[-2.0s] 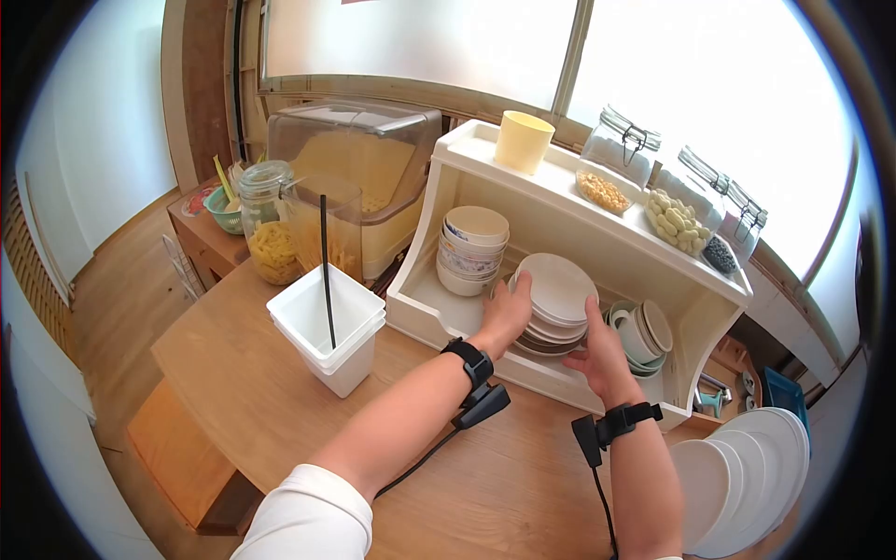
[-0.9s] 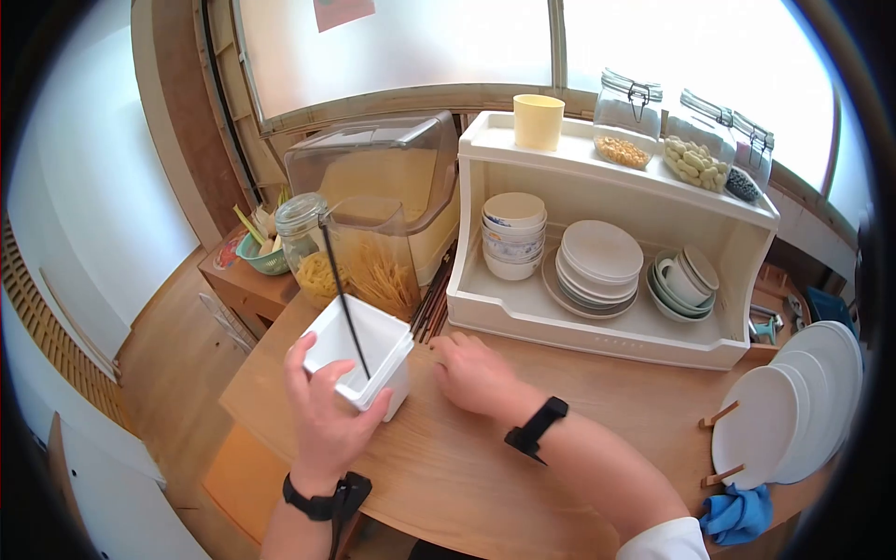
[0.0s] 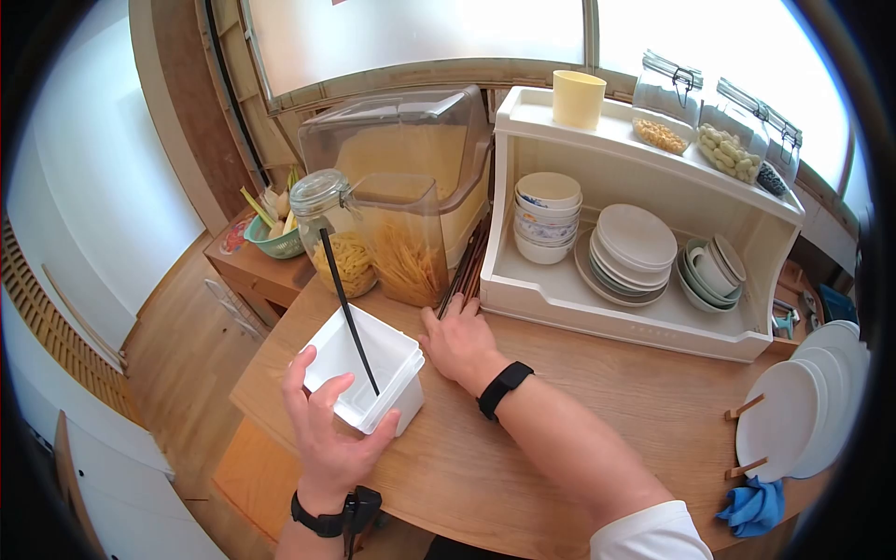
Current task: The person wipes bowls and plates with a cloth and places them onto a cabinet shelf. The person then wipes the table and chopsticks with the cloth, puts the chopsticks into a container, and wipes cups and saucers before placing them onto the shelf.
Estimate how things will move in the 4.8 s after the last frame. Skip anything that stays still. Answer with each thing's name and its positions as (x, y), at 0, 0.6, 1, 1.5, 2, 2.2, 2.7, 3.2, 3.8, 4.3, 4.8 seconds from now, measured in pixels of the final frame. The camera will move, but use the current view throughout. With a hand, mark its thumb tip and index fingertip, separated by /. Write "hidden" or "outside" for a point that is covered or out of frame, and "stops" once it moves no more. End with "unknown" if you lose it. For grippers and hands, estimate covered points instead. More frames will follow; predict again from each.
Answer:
stack of white plastic containers: (370, 375) (371, 372) (369, 375) (372, 374) (371, 375) (372, 374) (432, 349) (515, 351) (541, 355) (566, 337) (575, 325)
bunch of chopsticks: (466, 270) (466, 289) (468, 341) (477, 351) (490, 339) (505, 346) (562, 366) (569, 376) (593, 378) (637, 390) (713, 428)
left hand: (390, 416)/(347, 379) (392, 412)/(348, 379) (392, 413)/(347, 382) (387, 411)/(349, 385) (390, 412)/(349, 385) (391, 410)/(350, 385) (453, 391)/(416, 364) (533, 389)/(513, 359) (563, 382)/(546, 349) (598, 365)/(578, 332) (638, 440)/(587, 355)
right hand: (423, 338)/(445, 312) (428, 368)/(449, 341) (464, 433)/(469, 402) (474, 360)/(490, 351) (505, 365)/(505, 365) (523, 371)/(525, 373) (581, 382)/(583, 380) (586, 389)/(588, 388) (611, 396)/(609, 395) (659, 409)/(660, 408) (696, 483)/(706, 455)

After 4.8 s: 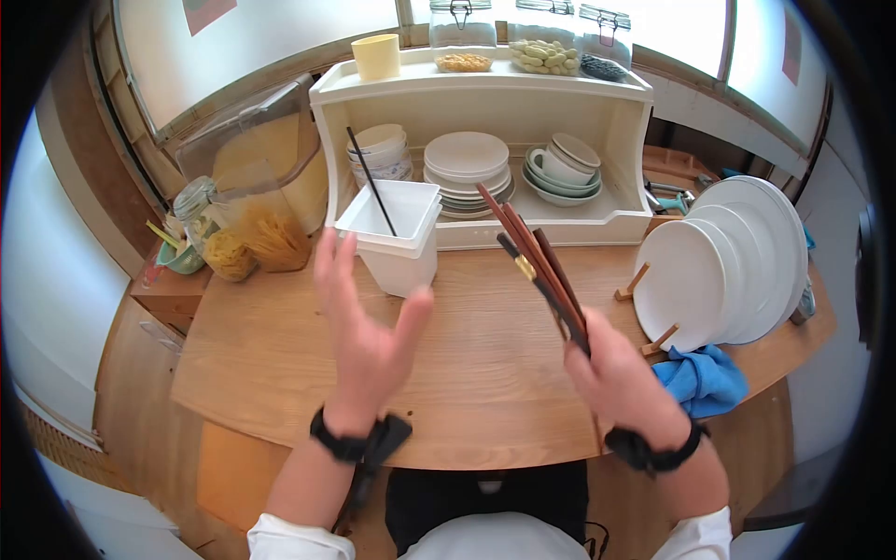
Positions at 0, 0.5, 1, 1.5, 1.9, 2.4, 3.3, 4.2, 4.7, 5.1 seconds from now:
stack of white plastic containers: (393, 235) (393, 235) (393, 235) (393, 235) (393, 235) (393, 235) (397, 236) (285, 274) (214, 299) (229, 298)
bunch of chopsticks: (554, 291) (412, 371) (296, 411) (276, 444) (213, 508) (213, 497) (329, 285) (218, 307) (128, 293) (144, 287)
blue cloth: (700, 381) (700, 381) (684, 380) (405, 343) (273, 302) (274, 312) (451, 381) (408, 266) (336, 310) (332, 442)
left hand: (437, 306)/(356, 239) (452, 351)/(475, 364) (286, 385)/(308, 402) (303, 444)/(311, 457) (268, 518)/(279, 522) (302, 522)/(303, 523) (352, 223)/(347, 243) (229, 252)/(235, 276) (145, 270)/(181, 268) (159, 270)/(191, 270)
right hand: (564, 354)/(564, 323) (475, 425)/(481, 370) (688, 390)/(716, 358) (421, 368)/(413, 329) (295, 326)/(288, 294) (294, 345)/(285, 326) (468, 385)/(444, 359) (410, 290)/(407, 265) (332, 315)/(319, 291) (325, 435)/(291, 423)

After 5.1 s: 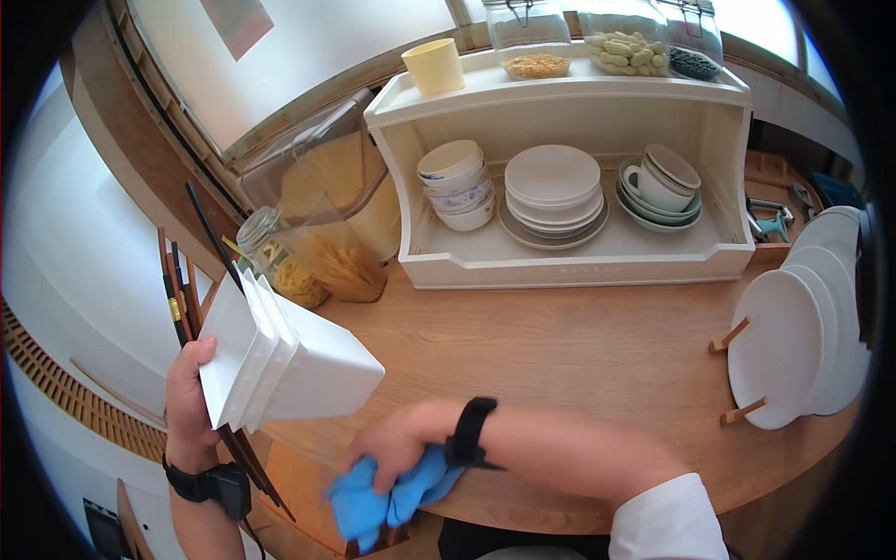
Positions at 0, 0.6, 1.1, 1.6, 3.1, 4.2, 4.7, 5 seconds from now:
stack of white plastic containers: (283, 357) (282, 391) (276, 389) (265, 402) (291, 432) (231, 460) (229, 450) (229, 458)
bunch of chopsticks: (192, 350) (206, 378) (204, 376) (193, 386) (213, 396) (144, 431) stops
blue cloth: (385, 493) (399, 360) (399, 360) (399, 360) (358, 288) (375, 403) (317, 490) (331, 424)
clear plastic pasta container: (336, 253) (322, 246) (317, 263) (269, 317) (285, 320) stops
left hand: (205, 336)/(242, 327) (216, 373)/(238, 382) (217, 372)/(235, 385) (207, 385)/(227, 393) (232, 408)/(245, 408) (167, 448)/(179, 435) stops
right hand: (381, 483)/(350, 465) (342, 298)/(356, 242) (330, 290)/(351, 242) (297, 350)/(312, 301) (372, 287)/(373, 277) (387, 396)/(356, 361) (378, 486)/(332, 479) (362, 456)/(337, 446)

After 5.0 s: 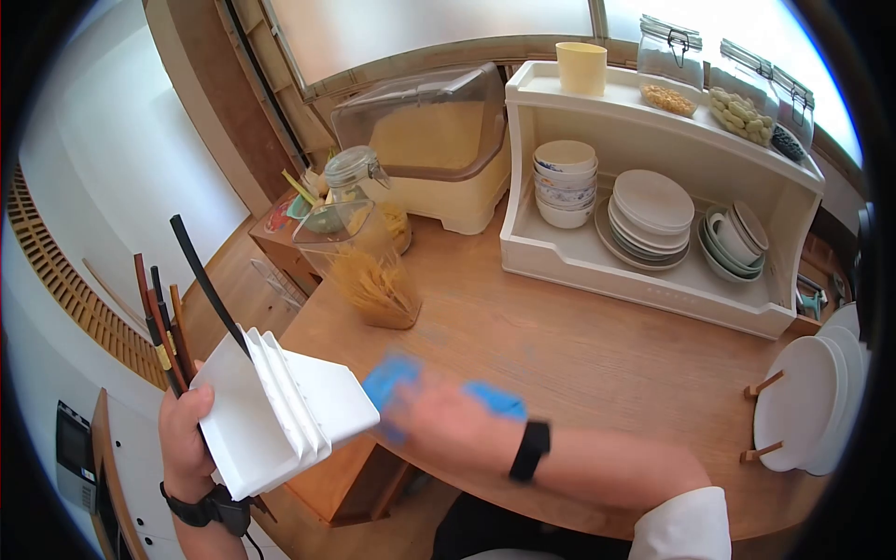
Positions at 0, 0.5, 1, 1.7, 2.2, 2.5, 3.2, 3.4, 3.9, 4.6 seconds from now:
stack of white plastic containers: (283, 412) (315, 425) (316, 432) (324, 420) (330, 420) (313, 426) (308, 457) (315, 468) (280, 455) (279, 432)
bunch of chopsticks: (174, 361) (208, 372) (220, 378) (235, 368) (220, 368) (198, 373) (191, 394) (194, 403) (156, 397) (175, 381)
blue cloth: (413, 391) (507, 326) (457, 244) (466, 260) (471, 430) (483, 283) (465, 360) (482, 322) (480, 460) (463, 394)
left hand: (202, 385)/(221, 372) (232, 394)/(252, 386) (243, 403)/(259, 395) (260, 394)/(272, 389) (248, 395)/(264, 382) (231, 405)/(248, 391) (222, 430)/(240, 414) (224, 442)/(241, 425) (192, 433)/(212, 415) (202, 408)/(219, 398)
right hand: (424, 429)/(398, 414) (509, 378)/(481, 352) (465, 270)/(466, 250) (456, 259)/(468, 246) (467, 456)/(453, 442) (465, 311)/(468, 292) (433, 321)/(438, 316) (461, 311)/(466, 300) (437, 441)/(416, 429) (464, 440)/(461, 399)

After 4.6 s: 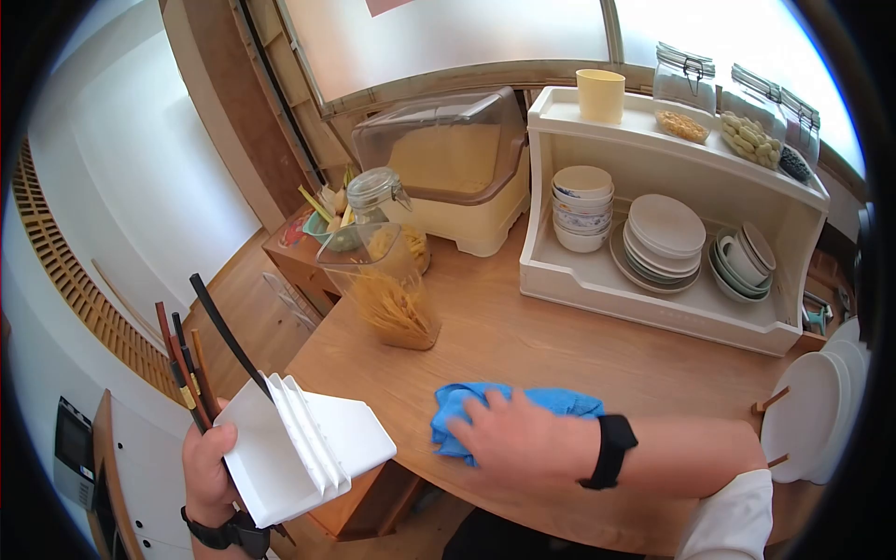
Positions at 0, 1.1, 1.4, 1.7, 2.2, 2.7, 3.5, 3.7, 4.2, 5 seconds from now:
stack of white plastic containers: (302, 448) (307, 436) (316, 439) (321, 422) (289, 453) (270, 441) (282, 452) (286, 455) (361, 456) (492, 313)
bunch of chopsticks: (196, 395) (220, 392) (227, 390) (224, 370) (200, 408) (177, 395) (180, 400) (172, 385) (251, 403) (416, 353)
blue cloth: (483, 414) (501, 418) (501, 418) (478, 429) (415, 320) (309, 369) (386, 331) (348, 505) outside outside
clear plastic pasta container: (382, 290) (440, 236) (444, 233) stops
left hand: (225, 423)/(241, 412) (243, 415)/(257, 410) (252, 417)/(266, 411) (248, 400)/(264, 394) (222, 435)/(234, 423) (206, 423)/(222, 408) (204, 429)/(224, 413) (200, 423)/(232, 399) (277, 419)/(299, 421) (441, 278)/(438, 303)
right hand: (482, 458)/(481, 418) (442, 254)/(478, 203) (453, 256)/(494, 199) (505, 460)/(483, 411) (403, 358)/(393, 336) (323, 342)/(319, 337) (379, 352)/(374, 344) (359, 482)/(348, 486) (548, 548)/(523, 544) outside

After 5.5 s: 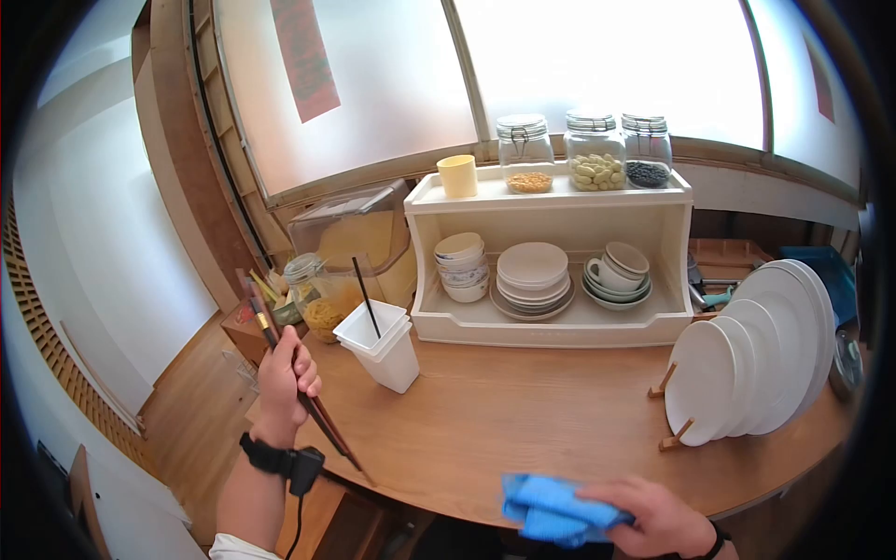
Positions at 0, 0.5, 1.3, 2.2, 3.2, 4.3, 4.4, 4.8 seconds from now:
bunch of chopsticks: (301, 388) (420, 487) (540, 439) (485, 441) (416, 428) (483, 400) (480, 397) (520, 359)
blue cloth: (560, 510) (595, 473) (595, 473) (578, 443) (564, 418) (564, 418) (566, 422) (545, 397)
single brown chopstick: hidden hidden hidden (455, 393) (422, 390) hidden hidden hidden
left hand: (291, 327)/(298, 348) (464, 493)/(459, 476) (502, 501)/(502, 510) (487, 442)/(500, 450) (418, 442)/(429, 443) (491, 403)/(497, 406) (489, 399)/(495, 403) (530, 428)/(531, 408)
right hand: (610, 524)/(580, 495) (516, 500)/(518, 439) (529, 452)/(522, 442) (596, 458)/(579, 430) (437, 433)/(449, 434) (557, 438)/(569, 419) (574, 444)/(582, 420) (531, 429)/(531, 392)

